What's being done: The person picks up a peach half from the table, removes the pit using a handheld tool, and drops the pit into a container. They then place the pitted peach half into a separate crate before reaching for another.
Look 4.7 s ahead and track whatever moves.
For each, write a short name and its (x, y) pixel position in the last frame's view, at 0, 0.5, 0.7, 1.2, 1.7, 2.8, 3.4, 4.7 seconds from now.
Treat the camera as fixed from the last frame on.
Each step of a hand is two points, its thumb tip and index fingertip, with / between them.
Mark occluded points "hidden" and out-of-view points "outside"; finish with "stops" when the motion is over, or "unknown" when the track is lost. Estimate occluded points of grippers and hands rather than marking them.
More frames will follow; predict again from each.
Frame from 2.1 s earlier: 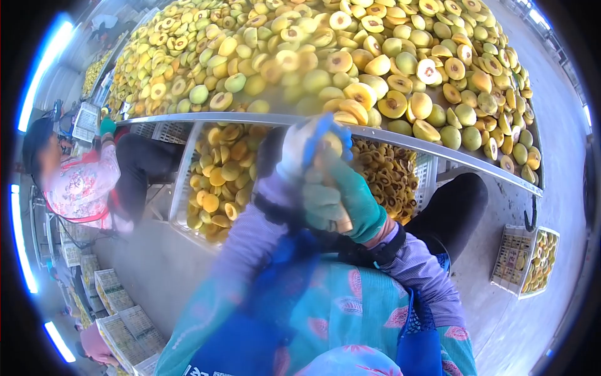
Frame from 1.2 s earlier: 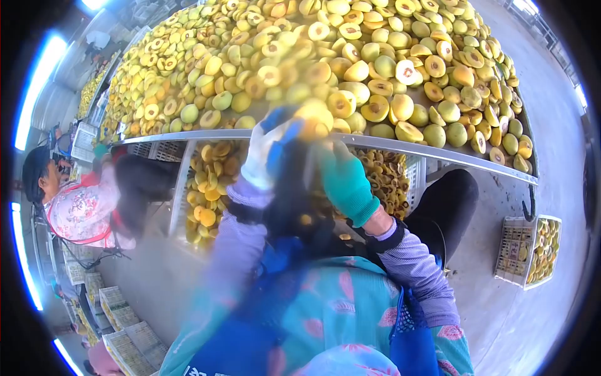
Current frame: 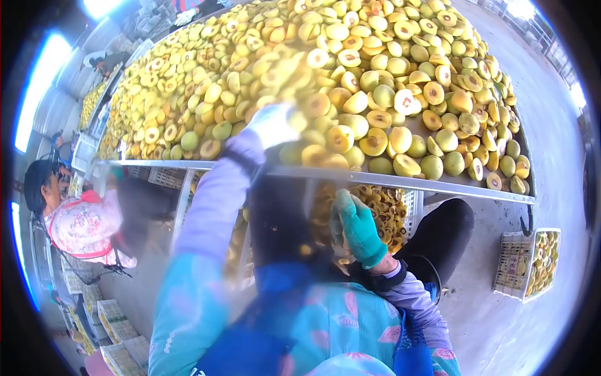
wooden-handled pitting tool: (340, 226) (315, 201) (311, 195) (318, 199) (306, 191) (314, 207) (322, 230) (333, 230)
yellow peach half: (297, 120) (303, 174) (308, 171) (317, 177) (299, 187) (303, 196) (320, 190) hidden
left hand: (292, 132)/(291, 109) (314, 171)/(311, 151) (312, 174)/(310, 154) (318, 178)/(313, 157) (283, 167)/(305, 161) (309, 188)/(309, 166) (318, 192)/(315, 172) (299, 152)/(290, 137)
right hand: (341, 196)/(332, 205) (311, 194)/(311, 196) (306, 199)/(309, 195) (312, 202)/(310, 192) (300, 196)/(307, 177) (312, 214)/(322, 208) (317, 209)/(311, 216) (336, 202)/(323, 218)

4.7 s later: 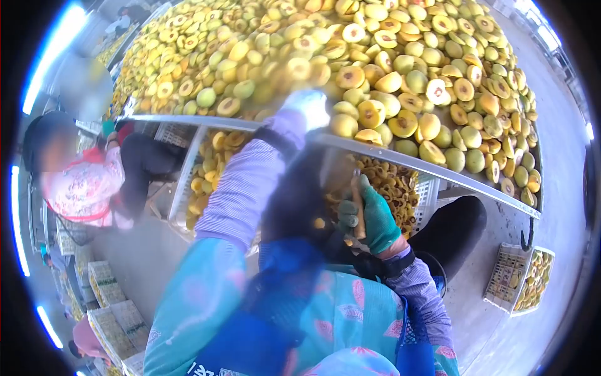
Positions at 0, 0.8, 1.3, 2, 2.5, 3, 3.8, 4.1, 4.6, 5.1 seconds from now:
wooden-handled pitting tool: (358, 205) (340, 167) (345, 171) (336, 202) (350, 203) (354, 194) (320, 140) (323, 159) (353, 203) (343, 164)
yellow peach half: hidden (343, 139) (348, 148) (330, 154) hidden hidden hidden hidden hidden hidden
yellow peach half: (268, 117) (268, 117) (268, 117) (268, 117) (268, 117) (285, 117) (322, 119) (328, 132) hidden hidden
left hand: (328, 120)/(319, 104) (351, 144)/(353, 128) (350, 132)/(355, 136) (330, 141)/(339, 146) (252, 143)/(242, 136) (286, 121)/(279, 104) (323, 126)/(309, 99) (333, 132)/(330, 120) (253, 123)/(239, 119) (274, 92)/(274, 87)
right hand: (365, 176)/(349, 191) (339, 176)/(335, 158) (343, 168)/(331, 186) (338, 168)/(325, 193) (349, 180)/(340, 199) (358, 168)/(347, 185) (316, 159)/(313, 144) (321, 151)/(312, 174) (352, 173)/(342, 192) (344, 151)/(336, 156)

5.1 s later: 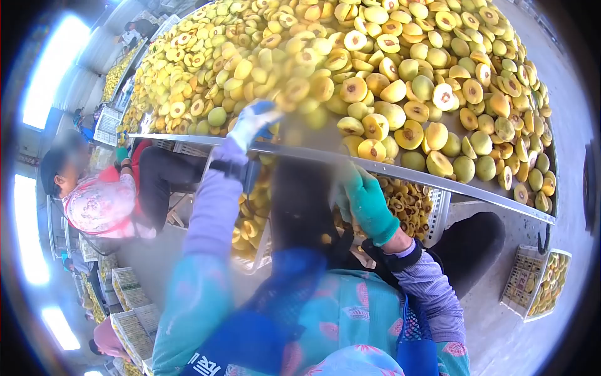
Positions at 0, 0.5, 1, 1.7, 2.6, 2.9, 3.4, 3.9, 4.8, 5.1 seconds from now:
wooden-handled pitting tool: (342, 188) (330, 179) (333, 218) (320, 201) (336, 165) (328, 174) (331, 179) (341, 193) (356, 238) (344, 244)
white crate of pitted peach halves: (246, 214) (246, 214) (246, 214) (229, 201) (229, 213) stops
yellow peach half: (272, 120) (327, 161) hidden hidden hidden hidden hidden hidden hidden hidden
yellow peach half: hidden hidden hidden hidden (309, 156) (315, 160) (326, 160) (344, 173) (369, 187) (341, 189)
left hand: (277, 114)/(277, 107) (333, 159)/(334, 144) (262, 175)/(259, 162) (219, 208)/(213, 205) (308, 156)/(314, 142) (321, 161)/(325, 148) (325, 156)/(321, 135) (336, 169)/(341, 150) (376, 188)/(385, 176) (342, 187)/(342, 174)
right hand: (342, 176)/(335, 179) (327, 200)/(326, 179) (341, 185)/(325, 212) (321, 178)/(314, 198) (325, 167)/(330, 160) (324, 186)/(325, 175) (325, 188)/(330, 182) (331, 203)/(329, 187) (365, 198)/(351, 218) (352, 207)/(342, 235)

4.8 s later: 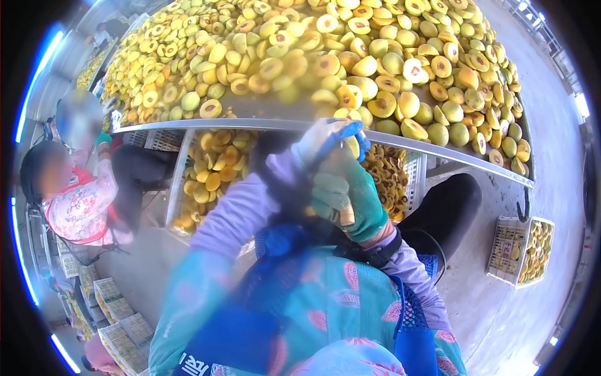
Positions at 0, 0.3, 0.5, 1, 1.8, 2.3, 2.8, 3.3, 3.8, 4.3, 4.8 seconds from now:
wooden-handled pitting tool: (344, 193) (332, 198) (351, 182) (303, 154) (319, 166) (324, 188) (328, 197) (333, 183) (306, 154) (313, 159) (325, 191)
yellow peach half: (349, 146) (322, 150) hidden hidden hidden hidden hidden hidden hidden hidden hidden
yellow peach half: (210, 109) (210, 109) (210, 109) (243, 103) (319, 139) (338, 137) (298, 151) hidden hidden hidden hidden
yellow peach half: hidden hidden hidden hidden hidden hidden hidden (256, 86) (301, 134) (312, 134) (316, 140)
left hand: (357, 145)/(364, 135) (323, 146)/(322, 135) (231, 152)/(215, 146) (249, 106)/(250, 93) (319, 122)/(322, 125) (337, 126)/(340, 125) (305, 145)/(301, 136) (253, 97)/(247, 83) (308, 133)/(307, 119) (313, 127)/(315, 119) (313, 120)/(328, 131)
right hand: (348, 151)/(336, 171) (337, 160)/(330, 186) (357, 164)/(347, 179) (301, 151)/(300, 148) (306, 187)/(309, 166) (334, 149)/(320, 168) (335, 156)/(330, 185) (328, 157)/(322, 166) (305, 177)/(301, 155) (310, 170)/(307, 154) (321, 150)/(316, 174)

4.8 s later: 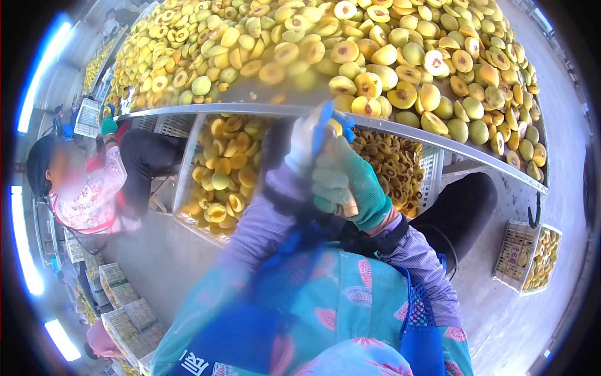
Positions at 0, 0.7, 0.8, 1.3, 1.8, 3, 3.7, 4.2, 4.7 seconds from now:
wooden-handled pitting tool: (342, 183) (348, 180) (349, 169) (329, 136) (340, 177) (317, 139) (339, 181) (358, 176) (339, 141)
yellow peach half: hidden hidden (279, 69) (324, 113) (332, 124) hidden hidden hidden hidden
yellow peach half: hidden hidden hidden hidden hidden (307, 118) (249, 146) hidden hidden
yellow peach half: hidden hidden hidden hidden hidden hidden hidden (300, 70) (337, 117)
left hand: (332, 106)/(347, 119) (277, 72)/(258, 65) (282, 74)/(266, 61) (332, 118)/(332, 104) (335, 118)/(334, 109) (307, 120)/(304, 100) (256, 140)/(255, 136) (298, 78)/(300, 63) (338, 117)/(343, 112)
right hand: (339, 138)/(333, 165) (350, 146)/(338, 167) (346, 140)/(336, 154) (322, 141)/(328, 135) (336, 135)/(325, 164) (308, 144)/(318, 146) (341, 144)/(335, 168) (353, 141)/(346, 154) (336, 145)/(332, 131)

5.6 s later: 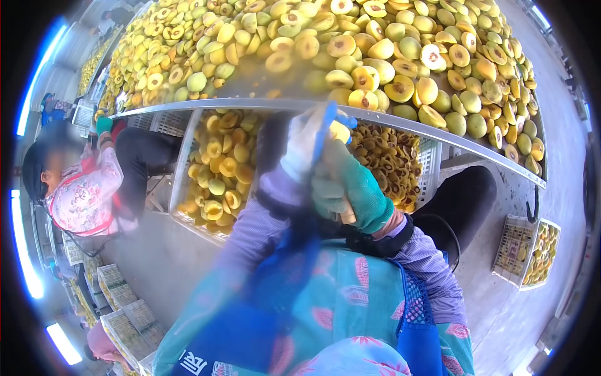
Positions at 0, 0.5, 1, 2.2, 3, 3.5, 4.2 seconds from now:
wooden-handled pitting tool: (340, 188) (351, 180) (341, 143) (360, 174) (326, 115) (328, 132) (362, 178)
yellow peach half: (279, 62) (279, 62) (311, 81) hidden hidden hidden hidden
yellow peach half: hidden hidden hidden (278, 63) (315, 91) (329, 108) hidden
left hand: (336, 113)/(344, 115) (251, 123)/(247, 112) (306, 80)/(316, 70) (288, 161)/(280, 153) (315, 92)/(320, 84) (333, 106)/(326, 84) (250, 131)/(243, 121)
right hand: (338, 146)/(325, 171) (352, 151)/(344, 159) (338, 133)/(339, 132) (364, 146)/(354, 161) (320, 123)/(323, 119) (322, 153)/(324, 133) (359, 148)/(351, 162)

